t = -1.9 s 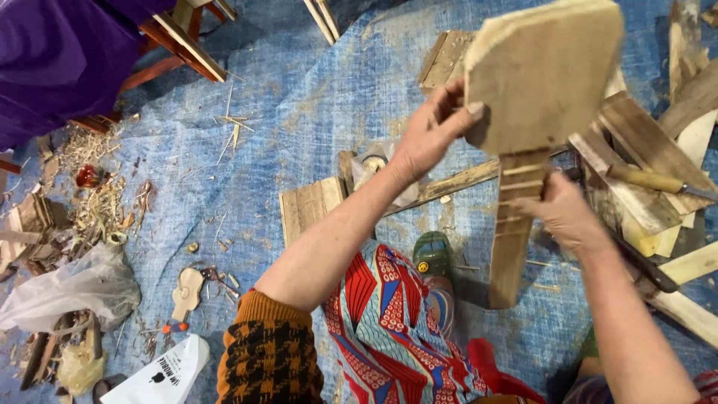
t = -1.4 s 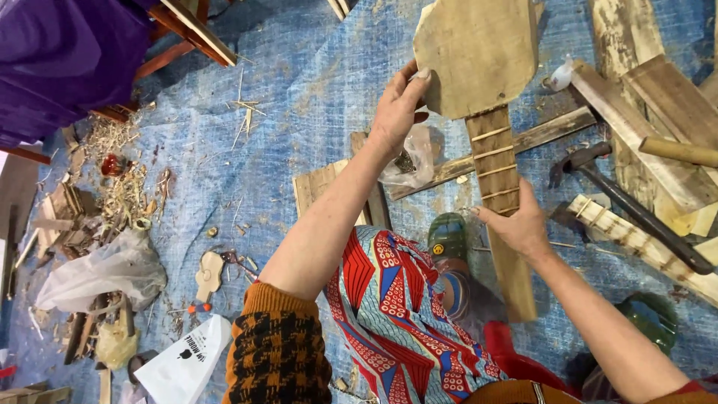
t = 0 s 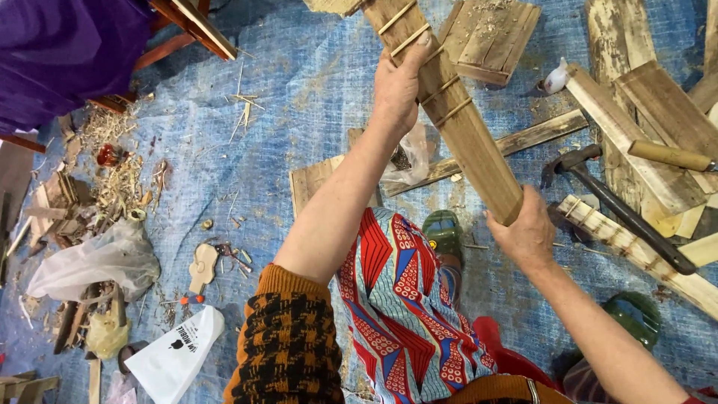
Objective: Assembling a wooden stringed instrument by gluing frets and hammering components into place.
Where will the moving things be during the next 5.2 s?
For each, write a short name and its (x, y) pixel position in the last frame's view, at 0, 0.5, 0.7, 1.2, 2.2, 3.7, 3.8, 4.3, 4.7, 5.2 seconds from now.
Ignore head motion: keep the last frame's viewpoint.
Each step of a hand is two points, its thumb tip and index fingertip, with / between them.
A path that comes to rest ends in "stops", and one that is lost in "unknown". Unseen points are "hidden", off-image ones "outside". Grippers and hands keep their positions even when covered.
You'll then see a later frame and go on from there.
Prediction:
wooden stringed instrument: (417, 50) (444, 53) (462, 56) (477, 83) (458, 146) (469, 156) stops
thin wooden fret stick: (477, 247) (477, 247) (477, 247) (477, 247) (477, 247) (467, 250) (460, 252) (461, 147) (459, 138) (458, 137)
left hand: (425, 44)/(413, 38) (482, 121)/(474, 101) (492, 140)/(482, 116) (478, 160)/(473, 140) (472, 195)/(461, 184) (442, 210)/(442, 206) (443, 211)/(445, 208) (447, 140)/(452, 141) (447, 136)/(447, 140) (445, 135)/(443, 136)
right hand: (489, 214)/(521, 184) (501, 207)/(534, 180) (503, 203)/(540, 178) (513, 215)/(545, 194) (495, 255)/(519, 242) (469, 248)/(467, 242) (470, 248)/(469, 244) (467, 145)/(464, 143) (470, 130)/(463, 128) (466, 131)/(464, 126)

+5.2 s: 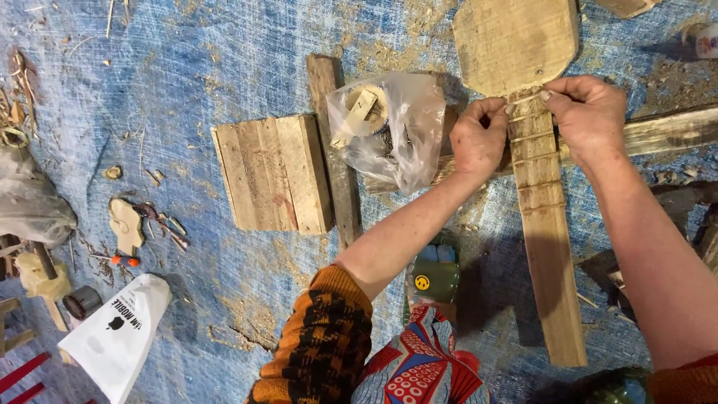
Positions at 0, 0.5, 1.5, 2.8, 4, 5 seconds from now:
wooden stringed instrument: (535, 151) (534, 151) (536, 191) stops
thin wooden fret stick: (526, 99) (527, 97) (534, 150) stops
small white glue bottle: (703, 42) (703, 42) (703, 42) (703, 42) outside (574, 236)
left hand: (506, 110)/(500, 104) (506, 114)/(498, 110) (511, 160)/(508, 165) (507, 159)/(505, 160) (511, 156)/(502, 169) (507, 167)/(506, 158)
right hand: (548, 99)/(547, 87) (548, 98)/(553, 89) (558, 153)/(560, 145) (557, 153)/(562, 141) outside (563, 247)/(593, 234)

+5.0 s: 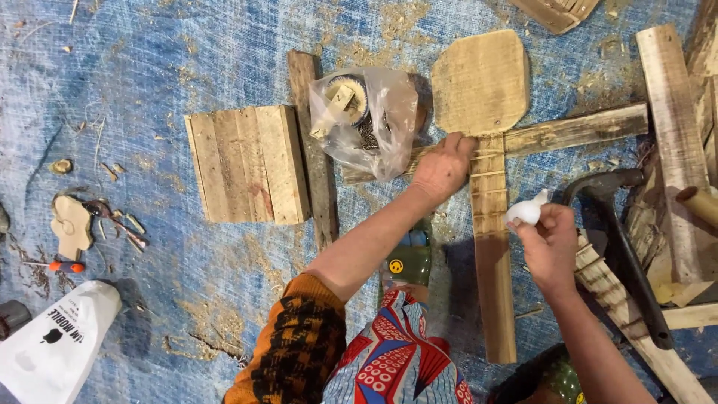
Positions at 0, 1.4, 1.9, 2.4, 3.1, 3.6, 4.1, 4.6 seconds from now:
thin wooden fret stick: (487, 137) hidden (408, 183) stops
small white glue bottle: (525, 212) (509, 196) (510, 163) (508, 159) (508, 158) (516, 158) (528, 157) (527, 157)
small white glue cap: (543, 196) (432, 154) (468, 258) stops
left hand: (468, 156)/(466, 148) (433, 159)/(436, 158) (466, 260)/(468, 249) stops
right hand: (516, 223)/(540, 211) (513, 205)/(519, 184) (514, 174)/(519, 150) (509, 173)/(517, 149) (509, 173)/(516, 148) (514, 171)/(523, 148) (527, 169)/(537, 147) (523, 168)/(537, 147)

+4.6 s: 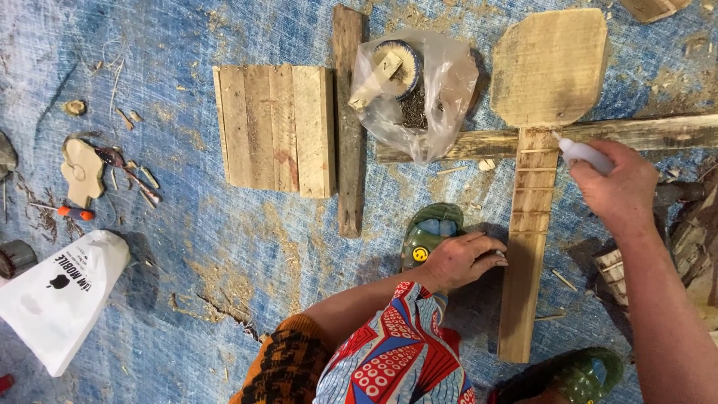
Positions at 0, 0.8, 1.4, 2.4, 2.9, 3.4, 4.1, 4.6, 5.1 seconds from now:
small white glue bottle: (586, 156) (587, 155) (596, 158) (586, 162) (537, 197) (530, 197) (530, 194) stops
small white glue cap: (500, 256) (499, 255) (498, 255) (495, 237) (486, 166) (497, 175) stops
left hand: (499, 259)/(500, 248) (500, 260)/(500, 248) (499, 260)/(500, 247) (493, 236)/(497, 230) (472, 164)/(480, 157) (488, 177)/(492, 163) (484, 173)/(487, 163) (485, 174)/(488, 162) (492, 174)/(493, 164)
right hand: (575, 167)/(594, 146) (576, 166)/(591, 144) (583, 167)/(598, 148) (578, 173)/(589, 150) (533, 217)/(540, 186) (528, 218)/(538, 188) (528, 214)/(539, 185) (528, 215)/(539, 184) (532, 210)/(543, 183)

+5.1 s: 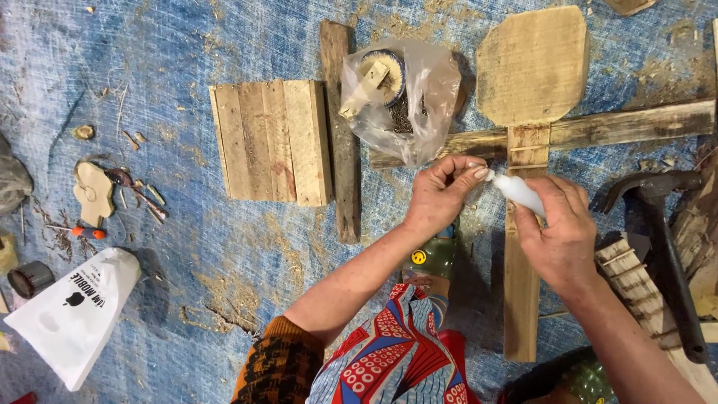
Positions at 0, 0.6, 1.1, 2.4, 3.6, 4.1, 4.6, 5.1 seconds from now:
thin wooden fret stick: hidden hidden (443, 167) (522, 152) (522, 134) stops
small white glue bottle: (519, 193) (547, 177) (646, 56) (644, 47) stops
small white glue cap: (488, 175) hidden hidden (683, 34) stops
left hand: (481, 175)/(482, 165) (523, 187)/(527, 151) (436, 173)/(438, 164) (502, 154)/(510, 143) (503, 141)/(498, 143) (502, 143)/(498, 142) stops
right hand: (523, 208)/(530, 180) (542, 193)/(556, 165) (627, 69)/(648, 51) (541, 160)/(537, 148) (546, 140)/(546, 132) (542, 139)/(546, 133) stops

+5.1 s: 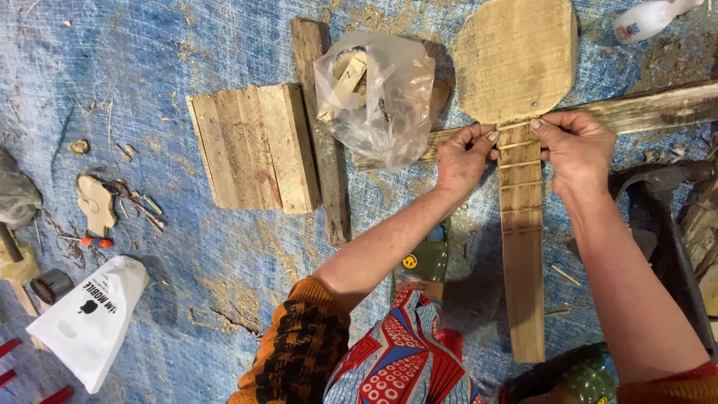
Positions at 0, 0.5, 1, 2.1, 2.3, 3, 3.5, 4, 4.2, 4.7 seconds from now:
left hand: (493, 139)/(495, 131) (498, 133)/(495, 135) (497, 136)/(492, 138) (509, 131)/(492, 136) stops

